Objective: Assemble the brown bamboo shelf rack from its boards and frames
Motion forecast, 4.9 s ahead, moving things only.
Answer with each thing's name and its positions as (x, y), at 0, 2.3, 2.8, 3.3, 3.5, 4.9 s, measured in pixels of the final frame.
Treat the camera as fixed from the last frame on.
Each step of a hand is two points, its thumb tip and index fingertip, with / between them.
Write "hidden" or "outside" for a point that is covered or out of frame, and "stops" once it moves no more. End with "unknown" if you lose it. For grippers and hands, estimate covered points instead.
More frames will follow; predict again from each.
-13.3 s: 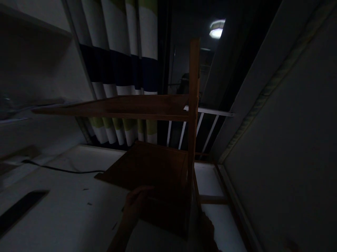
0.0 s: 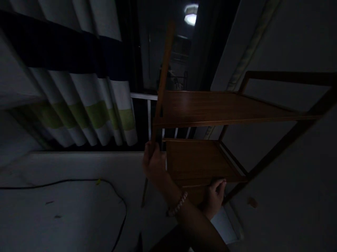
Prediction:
partly assembled bamboo shelf rack: (211, 147) hidden hidden (194, 141) (192, 144) (163, 148)
ladder-shaped bamboo side frame: (156, 130) hidden (98, 200) stops

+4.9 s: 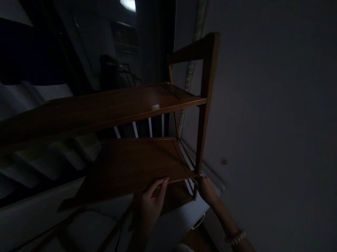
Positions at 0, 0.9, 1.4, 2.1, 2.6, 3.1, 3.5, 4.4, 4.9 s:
partly assembled bamboo shelf rack: (145, 150) (137, 155) (141, 165) (140, 167) (143, 165) (142, 167) (142, 164) (140, 161) (136, 162)
right hand: (193, 178)/(192, 183) (188, 185)/(186, 177) (188, 184)/(186, 178) (186, 186)/(182, 178) (184, 188)/(182, 177) (184, 187)/(181, 181) (184, 188)/(181, 181) (183, 189)/(180, 181) (183, 191)/(181, 178)

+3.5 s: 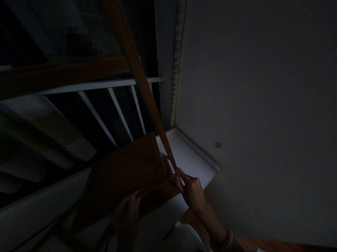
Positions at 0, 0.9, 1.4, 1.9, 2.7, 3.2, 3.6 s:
partly assembled bamboo shelf rack: (129, 157) (126, 155) (122, 156) (112, 158) (112, 158) (112, 157) (106, 162)
right hand: (177, 177)/(175, 170) (177, 178)/(174, 170) (177, 180)/(174, 167) (179, 186)/(173, 167) (199, 181)/(189, 177) (192, 175)/(178, 173) (191, 175)/(178, 174)

